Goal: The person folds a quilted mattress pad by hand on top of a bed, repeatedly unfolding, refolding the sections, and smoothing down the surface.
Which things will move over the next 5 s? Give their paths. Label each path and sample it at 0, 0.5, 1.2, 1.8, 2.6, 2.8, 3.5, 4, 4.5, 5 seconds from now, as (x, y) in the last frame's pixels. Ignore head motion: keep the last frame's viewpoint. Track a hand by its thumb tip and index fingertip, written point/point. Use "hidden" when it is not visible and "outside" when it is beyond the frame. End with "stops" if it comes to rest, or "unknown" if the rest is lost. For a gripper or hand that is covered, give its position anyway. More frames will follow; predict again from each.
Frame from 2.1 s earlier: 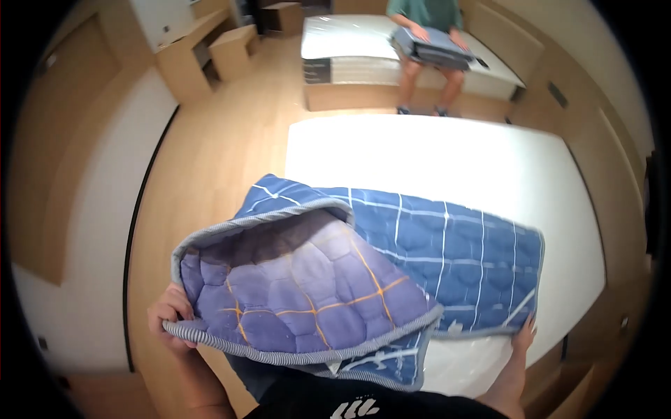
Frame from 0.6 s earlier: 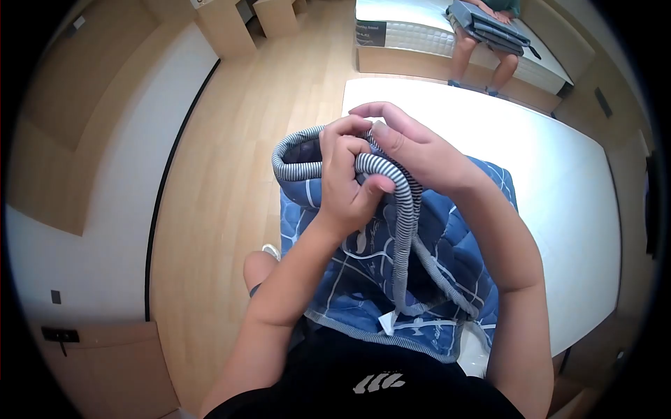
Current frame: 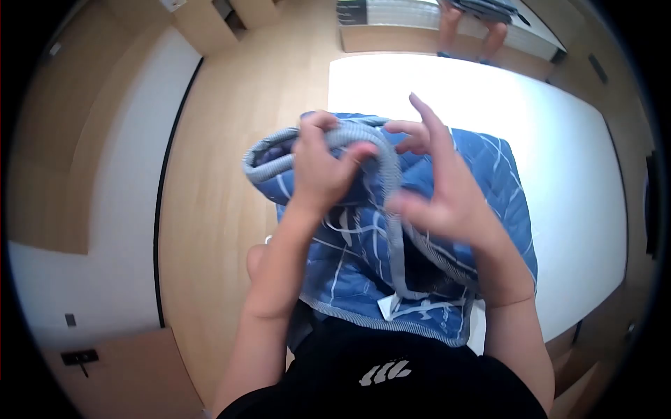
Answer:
blue checked quilted mattress pad: (383, 225) (422, 211) (393, 234) (438, 229) (479, 196) (512, 146) (512, 121) (431, 234) (474, 202) (487, 176)
left hand: (374, 145)/(330, 122) outside/(180, 21) (24, 169)/(38, 163) (27, 144)/(51, 142) (34, 178)/(55, 112) (90, 55)/(94, 33) (238, 102)/(236, 88) (323, 337)/(312, 330) (324, 361)/(306, 355) (377, 244)/(368, 235)
right hand: (383, 205)/(404, 110) (460, 274)/(467, 260) (453, 278)/(464, 257) (474, 316)/(470, 290) (516, 275)/(520, 262) (591, 131)/(586, 115) (630, 270)/(632, 262) (541, 265)/(542, 259) (437, 186)/(446, 180) (504, 167)/(515, 166)

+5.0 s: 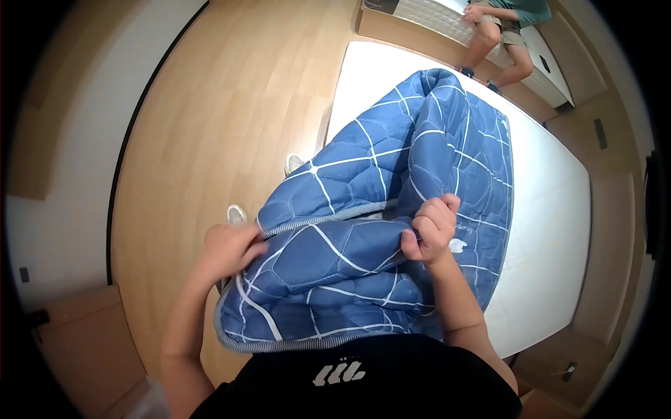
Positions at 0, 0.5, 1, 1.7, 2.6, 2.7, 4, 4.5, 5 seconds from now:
blue checked quilted mattress pad: (388, 225) (413, 203) (400, 204) (402, 218) (400, 209) (402, 209) (395, 201) (402, 194) (394, 202)
left hand: (265, 250)/(265, 238) (378, 241)/(379, 236) (375, 235)/(376, 231) (368, 222)/(361, 214) (349, 165)/(351, 169) (368, 174)/(366, 175) (333, 139)/(314, 136) (305, 84)/(317, 96) (346, 187)/(341, 171)
right hand: (401, 228)/(419, 229) (426, 261)/(430, 260) (396, 409)/(440, 418) (428, 382)/(444, 389) (463, 333)/(480, 325) (461, 326)/(477, 319) (486, 278)/(512, 268) (486, 273)/(503, 265) (477, 291)/(496, 286)

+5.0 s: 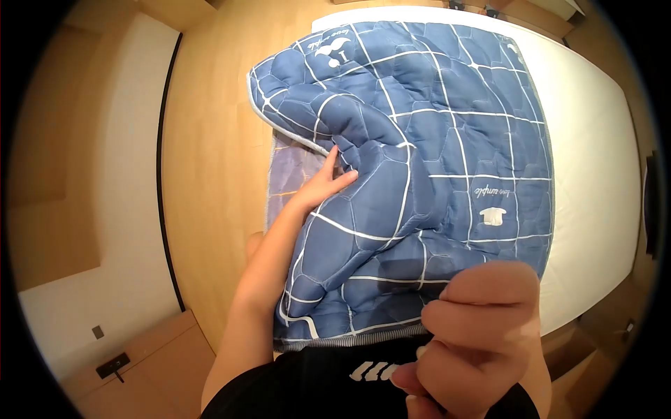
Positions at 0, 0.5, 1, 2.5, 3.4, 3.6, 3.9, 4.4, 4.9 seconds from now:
blue checked quilted mattress pad: (404, 178) (398, 189) (392, 187) (389, 187) (390, 196) (401, 218) (423, 238) (430, 257) (408, 307)
left hand: (345, 179)/(338, 162) (249, 180)/(233, 156) (244, 264)/(251, 245) (275, 321)/(272, 310) (255, 326)/(262, 312) (245, 334)/(249, 310) (236, 347)/(232, 312) (245, 367)/(229, 325) (237, 324)/(224, 307)
right hand: (418, 348)/(433, 357) (427, 385)/(439, 408) (395, 409)/outside outside outside (529, 246)/(539, 241) (535, 301)/(529, 303) (514, 317)/(504, 308) (590, 312)/(601, 304)

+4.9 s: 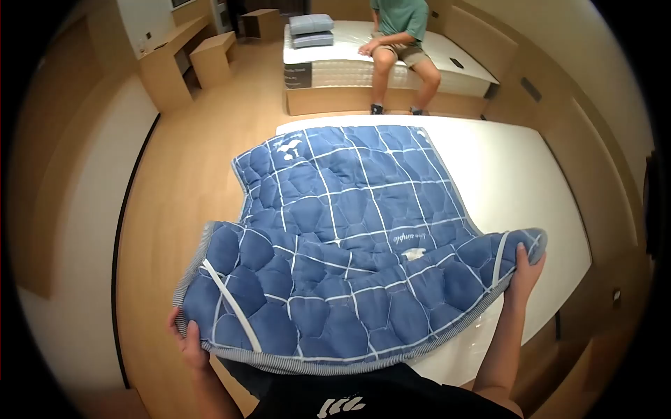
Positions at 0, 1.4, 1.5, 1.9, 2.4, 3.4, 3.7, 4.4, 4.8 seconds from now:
blue checked quilted mattress pad: (346, 246) (313, 235) (315, 238) (305, 236) (299, 238) (295, 248) (293, 251) (317, 195) (328, 181)
right hand: (521, 246)/(530, 240) (315, 254)/(312, 223) (317, 262)/(311, 230) (309, 279)/(301, 248) (305, 284)/(287, 258) (317, 273)/(278, 224) (322, 245)/(284, 218) (346, 203)/(306, 132) (388, 75)/(400, 64)

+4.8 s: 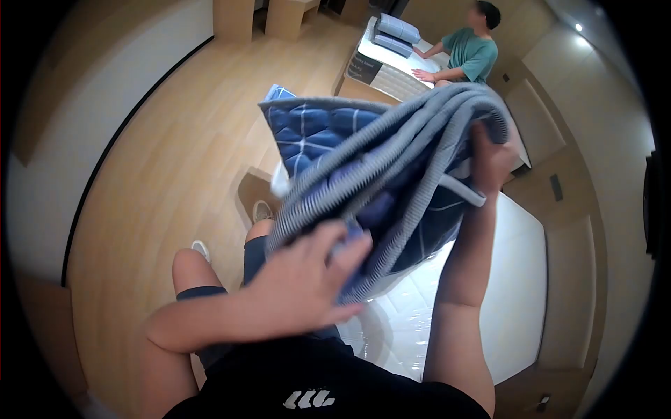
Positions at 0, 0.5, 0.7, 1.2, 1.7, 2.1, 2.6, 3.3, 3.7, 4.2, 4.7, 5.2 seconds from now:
blue checked quilted mattress pad: (372, 178) (359, 234) (349, 236) (306, 236) (297, 222) (296, 223) (298, 224) (300, 224) (292, 223) (290, 223) (298, 231) (330, 244)
left hand: (354, 303)/(371, 241) (226, 238)/(229, 226) (171, 243)/(174, 230) (73, 239)/(70, 226) (193, 370)/(124, 295) (201, 361)/(162, 294) (196, 356)/(158, 319) (198, 355)/(160, 322) (198, 354)/(159, 319) (195, 347)/(160, 316) (182, 329)/(156, 317) (113, 350)/(120, 355)
right hand: (474, 118)/(488, 116) (519, 304)/(514, 287) (430, 312)/(432, 318) (240, 385)/(240, 367) (203, 358)/(197, 330) (214, 368)/(198, 329) outside (319, 412)/outside outside outside (404, 418)/(406, 411) (392, 238)/(392, 216)

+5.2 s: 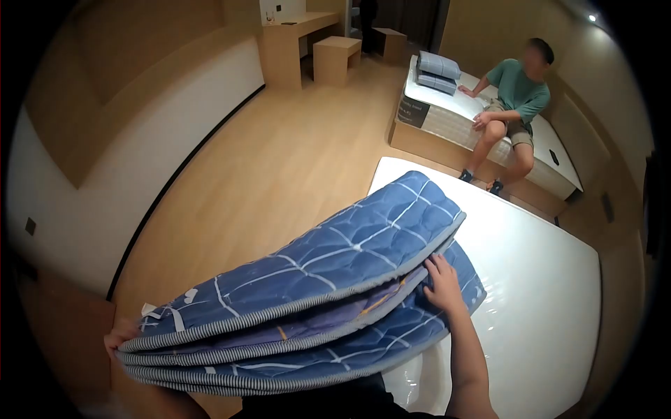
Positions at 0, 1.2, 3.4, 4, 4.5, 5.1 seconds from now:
blue checked quilted mattress pad: (335, 288) (395, 285) (462, 245) (488, 243) (486, 240) (485, 236)
left hand: (121, 331)/(127, 338) (114, 284)/(124, 270) (350, 174)/(357, 163) (353, 159)/(345, 167) (373, 175)/(345, 178) (369, 168)/(350, 165)
right hand: (426, 285)/(426, 261) (494, 321)/(497, 305) (539, 388)/(538, 390) (584, 365)/(584, 368) (568, 347)/(568, 362) (566, 351)/(557, 358)

